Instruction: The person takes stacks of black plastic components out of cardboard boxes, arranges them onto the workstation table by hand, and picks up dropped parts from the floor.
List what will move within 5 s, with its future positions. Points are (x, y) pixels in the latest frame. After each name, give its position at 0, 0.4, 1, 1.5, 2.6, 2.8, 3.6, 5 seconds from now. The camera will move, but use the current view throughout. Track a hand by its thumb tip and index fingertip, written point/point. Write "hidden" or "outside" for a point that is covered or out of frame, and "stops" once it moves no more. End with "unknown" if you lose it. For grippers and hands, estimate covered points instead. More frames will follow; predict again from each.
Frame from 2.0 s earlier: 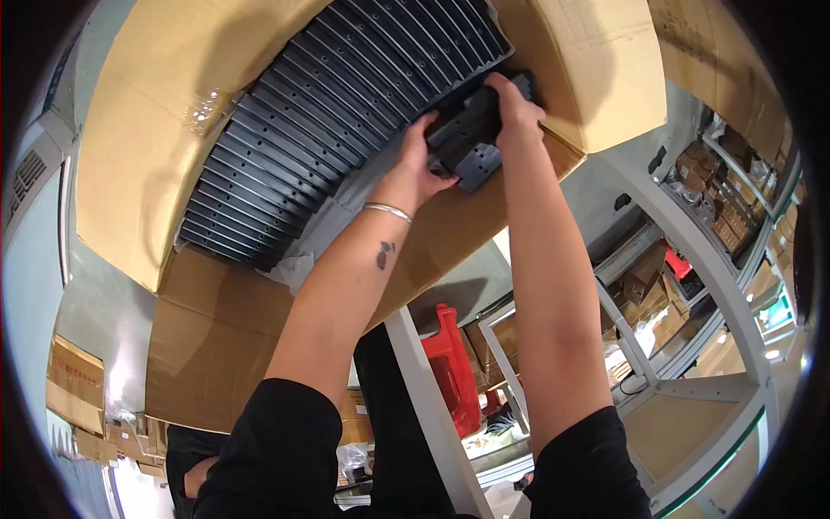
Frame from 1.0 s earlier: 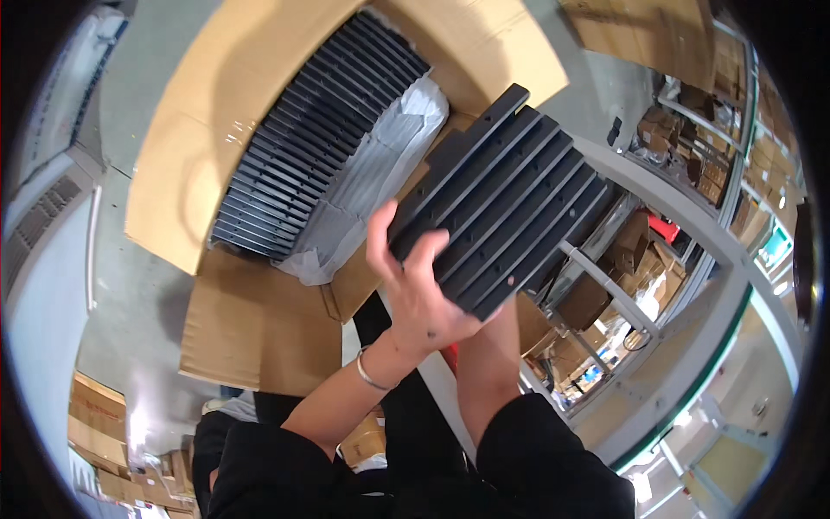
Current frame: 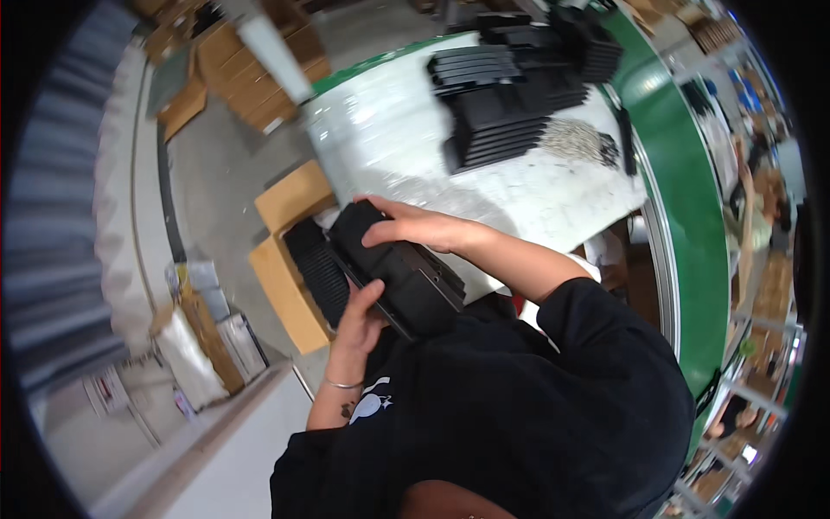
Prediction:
stack of black plastic components: (396, 270) (469, 257) (465, 257) (509, 180) (511, 158) stops
left hand: (378, 283)/(373, 256) (423, 289)/(410, 269) (442, 260)/(429, 228) (490, 181)/(473, 169) (362, 366)/(395, 290) outside outside (113, 200)/(121, 212)
right hand: (371, 238)/(355, 209) (448, 238)/(418, 224) (499, 222)/(482, 224) (551, 142)/(527, 158) (417, 262)/(393, 242) (383, 281)/(366, 274) (396, 260)/(389, 256) (264, 287)/(270, 288)

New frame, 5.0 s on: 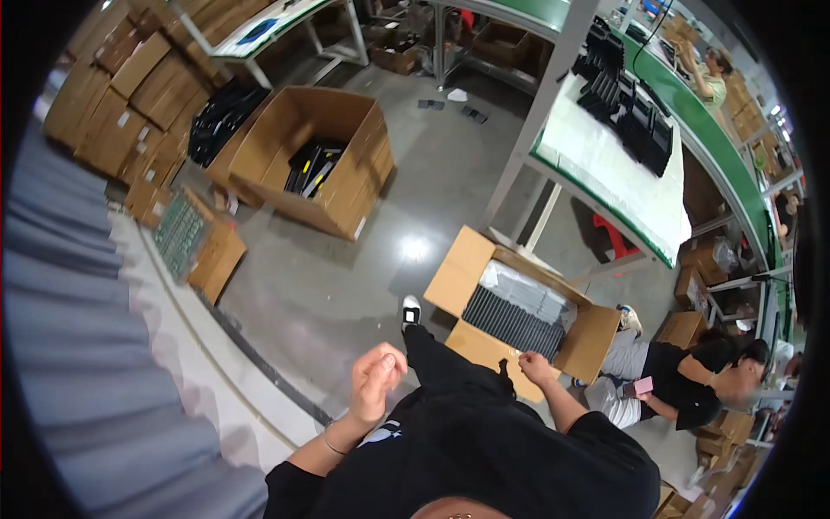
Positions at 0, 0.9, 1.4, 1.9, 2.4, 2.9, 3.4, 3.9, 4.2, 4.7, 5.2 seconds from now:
flat black plastic part: (431, 104) (431, 104) (431, 104) (435, 108) (435, 98) (462, 1) (424, 52) (348, 187) (363, 296) (428, 458) (534, 384)
flat black plastic part: (475, 114) (475, 114) (475, 114) (478, 120) (466, 104) (463, 7) hidden hidden hidden hidden hidden
left hand: (385, 356)/(405, 367) (360, 138)/(358, 137) (429, 101)/(429, 105) (430, 113)/(433, 105) (437, 106)/(438, 104) (455, 13)/(457, 8) (412, 54)/(435, 60) (356, 183)/(374, 198) (368, 288)/(381, 294) (430, 439)/(418, 426) (546, 379)/(535, 386)
right hand: (520, 360)/(521, 358) (469, 111)/(473, 112) (482, 145)/(487, 150) (482, 130)/(487, 119) (466, 111)/(470, 112) (466, 6)/(472, 14) (426, 74)/(447, 87) (339, 197)/(343, 223) (346, 303)/(352, 311) (407, 475)/(416, 480) outside

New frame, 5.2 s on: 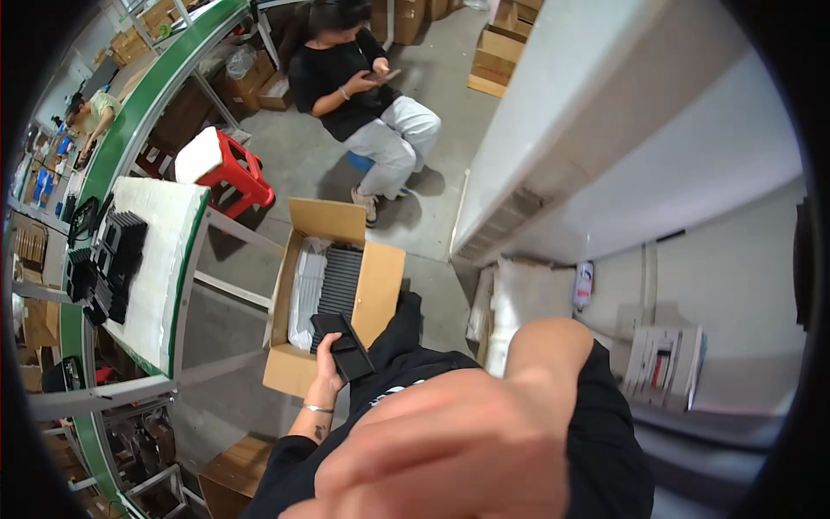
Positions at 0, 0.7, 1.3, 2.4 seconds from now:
flat black plastic part: (342, 346) (325, 171) (286, 152) (139, 190)
left hand: (337, 328)/(351, 332) (314, 173)/(337, 173) (273, 163)/(289, 162) (168, 205)/(174, 208)
right hand: outside/(332, 517) (353, 80)/(350, 76) (342, 125)/(331, 130) (149, 181)/(145, 190)

